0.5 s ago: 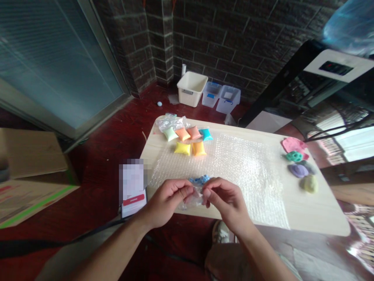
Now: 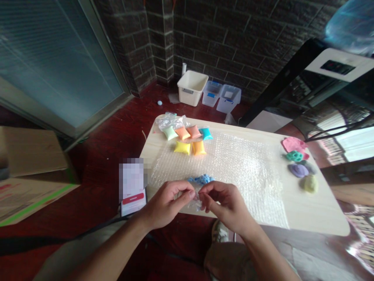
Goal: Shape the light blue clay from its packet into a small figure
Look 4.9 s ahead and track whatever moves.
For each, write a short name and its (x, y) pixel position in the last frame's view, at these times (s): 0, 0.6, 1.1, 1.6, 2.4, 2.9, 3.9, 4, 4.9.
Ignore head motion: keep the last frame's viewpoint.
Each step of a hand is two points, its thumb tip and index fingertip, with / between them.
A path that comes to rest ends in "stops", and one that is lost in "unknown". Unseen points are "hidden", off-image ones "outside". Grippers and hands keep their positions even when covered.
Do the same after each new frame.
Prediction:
small clear plastic clay packet: (196, 201) (197, 198) (195, 184) (191, 186) (194, 192) (194, 184) (192, 196) (194, 197) (195, 195)
left hand: (196, 191)/(195, 204) (198, 192)/(196, 204) (192, 180)/(192, 188) (191, 183)/(191, 186) (196, 185)/(194, 193) (202, 192)/(201, 196) (200, 197)/(196, 190) (198, 195)/(195, 195) (197, 188)/(195, 194)
right hand: (200, 196)/(199, 199) (203, 193)/(206, 199) (198, 189)/(194, 195) (198, 192)/(196, 193) (192, 198)/(197, 202) (203, 184)/(204, 192) (196, 200)/(196, 201) (197, 200)/(195, 202) (193, 196)/(200, 201)

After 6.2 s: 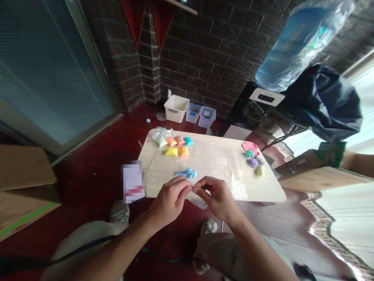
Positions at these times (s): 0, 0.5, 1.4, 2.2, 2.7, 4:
small clear plastic clay packet: (196, 198) (188, 209) (175, 189) (187, 201) (184, 200) (183, 201)
left hand: (190, 186)/(191, 195) (187, 197)/(183, 206) (170, 182)/(175, 188) (182, 196)/(186, 201) (183, 198)/(180, 199) (176, 190)/(182, 188)
right hand: (192, 189)/(193, 192) (186, 197)/(184, 201) (176, 188)/(177, 193) (185, 199)/(188, 201) (185, 198)/(180, 201) (187, 191)/(185, 194)

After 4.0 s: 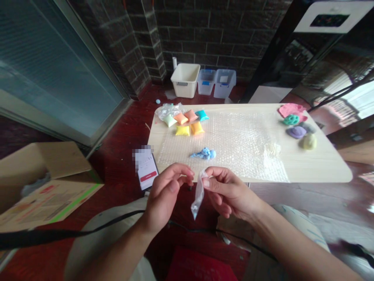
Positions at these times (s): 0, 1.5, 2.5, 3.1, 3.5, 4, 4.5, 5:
small clear plastic clay packet: (198, 195) (191, 181) (198, 190) (198, 179) (196, 164) (193, 176) (188, 197) (188, 190)
left hand: (185, 184)/(195, 178) (192, 180)/(190, 186) (198, 186)/(199, 202) (188, 172)/(191, 173) (189, 171)/(189, 167) (186, 178)/(189, 180) (189, 190)/(183, 176) (188, 183)/(182, 173)
right hand: (202, 182)/(201, 184) (204, 194)/(203, 188) (205, 185)/(206, 190) (202, 184)/(204, 187) (204, 169)/(201, 181) (201, 177)/(203, 180) (198, 199)/(196, 201) (194, 191)/(197, 175)

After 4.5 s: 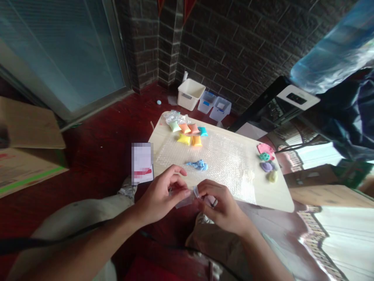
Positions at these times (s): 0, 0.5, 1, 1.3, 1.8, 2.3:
small clear plastic clay packet: (188, 197) (189, 192) (192, 207) (190, 214) (188, 212) (184, 211)
left hand: (190, 192)/(186, 179) (190, 186)/(185, 176) (196, 199)/(192, 182) (197, 207)/(195, 195) (194, 208)/(193, 202) (189, 203)/(191, 201)
right hand: (197, 201)/(195, 202) (197, 193)/(198, 181) (202, 202)/(196, 192) (199, 206)/(193, 204) (197, 209)/(199, 207) (197, 208)/(213, 208)

